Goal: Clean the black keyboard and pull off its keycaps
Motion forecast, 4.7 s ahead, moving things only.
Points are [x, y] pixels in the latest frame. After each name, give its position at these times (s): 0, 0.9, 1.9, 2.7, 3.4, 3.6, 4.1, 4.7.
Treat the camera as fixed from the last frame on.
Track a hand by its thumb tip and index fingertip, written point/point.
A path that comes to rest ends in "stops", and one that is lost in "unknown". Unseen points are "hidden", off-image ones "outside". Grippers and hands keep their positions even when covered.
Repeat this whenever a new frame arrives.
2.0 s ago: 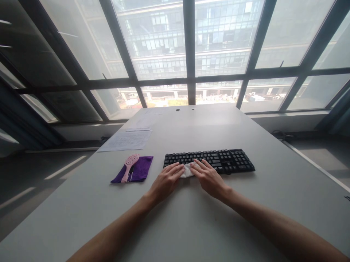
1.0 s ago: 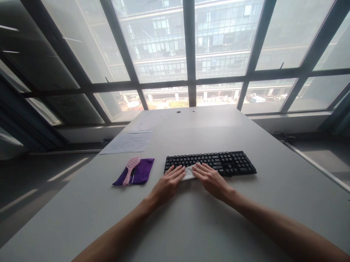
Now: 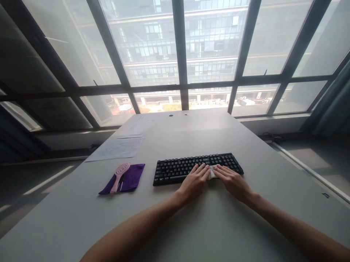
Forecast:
white cleaning wipe: [212, 172] [232, 168] [203, 165] [163, 176] [192, 175] [208, 172] [237, 168] [218, 157]
left hand: [204, 179]/[212, 171] [226, 172]/[232, 165] [191, 168]/[203, 168] [147, 184]/[164, 175] [179, 183]/[193, 175] [197, 179]/[208, 171] [229, 173]/[238, 168] [206, 157]/[218, 159]
right hand: [224, 177]/[211, 171] [244, 173]/[232, 166] [214, 171]/[204, 166] [170, 180]/[161, 175] [205, 181]/[192, 176] [220, 178]/[207, 173] [248, 173]/[235, 168] [226, 162]/[218, 161]

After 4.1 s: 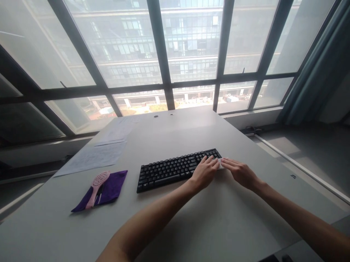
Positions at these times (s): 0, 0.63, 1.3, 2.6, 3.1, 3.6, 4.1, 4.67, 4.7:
white cleaning wipe: [220, 164] [203, 155] [158, 167] [198, 155] [218, 156] [212, 161] [169, 169] [152, 179] [152, 179]
left hand: [213, 169]/[222, 163] [192, 156]/[203, 157] [143, 172]/[158, 166] [191, 159]/[199, 154] [215, 159]/[219, 156] [206, 163]/[210, 161] [153, 177]/[169, 168] [133, 193]/[150, 178] [133, 194]/[150, 178]
right hand: [231, 167]/[219, 164] [210, 159]/[203, 158] [167, 169]/[160, 170] [206, 156]/[198, 156] [225, 160]/[216, 156] [221, 164]/[212, 161] [177, 172]/[170, 171] [160, 182]/[152, 181] [161, 182]/[152, 181]

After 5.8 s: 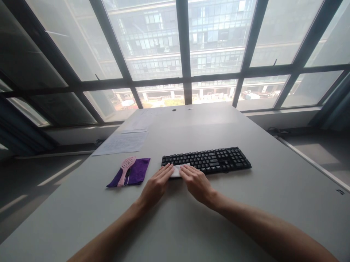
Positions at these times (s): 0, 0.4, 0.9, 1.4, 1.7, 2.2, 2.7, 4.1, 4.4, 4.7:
white cleaning wipe: [177, 171] [181, 170] [192, 155] [201, 167] [201, 166] [199, 167] [200, 164] [211, 167] [220, 162] [229, 158]
left hand: [165, 178]/[176, 168] [168, 179]/[178, 170] [179, 164]/[190, 156] [188, 174]/[200, 167] [190, 174]/[201, 167] [189, 173]/[200, 165] [188, 175]/[201, 167] [199, 171]/[212, 167] [208, 168]/[221, 166] [219, 160]/[230, 159]
right hand: [184, 176]/[178, 171] [189, 175]/[183, 169] [201, 159]/[194, 157] [206, 172]/[203, 166] [207, 172]/[203, 166] [205, 172]/[199, 163] [201, 171]/[199, 162] [216, 169]/[210, 166] [222, 169]/[216, 166] [236, 161]/[227, 157]

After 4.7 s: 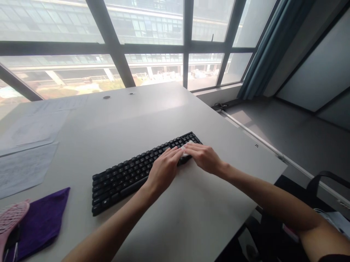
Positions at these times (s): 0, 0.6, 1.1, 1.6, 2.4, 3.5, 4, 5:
white cleaning wipe: [184, 151] [201, 147] [176, 142] [163, 144] [145, 158] [112, 185] [119, 200] [132, 197]
left hand: [174, 158]/[186, 151] [196, 156]/[205, 150] [166, 148]/[179, 142] [151, 152]/[167, 145] [130, 167]/[145, 156] [87, 205]/[110, 185] [96, 226]/[115, 203] [110, 203]/[110, 202]
right hand: [191, 152]/[182, 151] [209, 150]/[198, 148] [181, 143]/[173, 141] [171, 147]/[164, 148] [155, 157]/[147, 159] [121, 189]/[112, 188] [135, 200]/[124, 201] [147, 180]/[148, 181]

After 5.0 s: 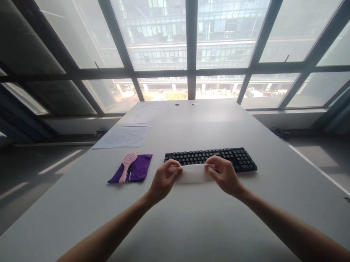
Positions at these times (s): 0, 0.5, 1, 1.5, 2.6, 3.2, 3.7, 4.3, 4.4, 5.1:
white cleaning wipe: [194, 173] [233, 177] [232, 185] [239, 187] [278, 143] [268, 133] [256, 137] stops
pink hairbrush: [127, 164] [127, 164] [127, 164] [127, 164] [127, 164] [127, 164] [127, 164] [130, 161] [131, 160] [155, 161]
left hand: [183, 169]/[180, 170] [211, 179]/[217, 178] [212, 190]/[213, 188] [215, 179]/[210, 181] [210, 177]/[208, 170] [211, 181]/[211, 184] [209, 186]/[214, 188] [139, 157]/[141, 155] [132, 164]/[129, 160] [153, 167]/[148, 153]
right hand: [206, 167]/[206, 168] [234, 177]/[231, 178] [238, 192]/[237, 197] [242, 177]/[244, 180] [273, 138]/[272, 136] [254, 141]/[255, 136] [258, 140]/[259, 133] [219, 149]/[216, 140] [208, 159]/[203, 150] [187, 189]/[178, 181]

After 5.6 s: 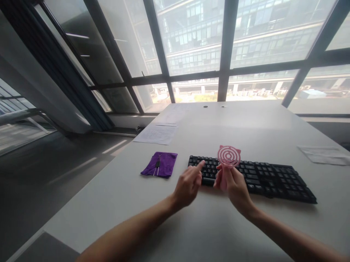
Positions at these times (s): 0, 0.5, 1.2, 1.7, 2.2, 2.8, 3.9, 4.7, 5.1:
pink hairbrush: [227, 163] [226, 153] [219, 154] [204, 164] [205, 159] [200, 166] [206, 161] [204, 163] [202, 166]
black keyboard: [247, 178] [245, 177] [244, 178] [250, 185] stops
left hand: [198, 175]/[202, 162] [188, 160]/[190, 155] [197, 199]/[192, 159] [193, 201]/[193, 162] [192, 198]/[192, 164] [192, 195]/[194, 165] stops
right hand: [226, 167]/[219, 173] [229, 156]/[224, 149] [226, 159]/[219, 152] [216, 166]/[205, 160] [211, 165]/[205, 162] [208, 168]/[201, 166] [214, 166]/[205, 161] [212, 167]/[203, 163] [214, 170]/[201, 166]

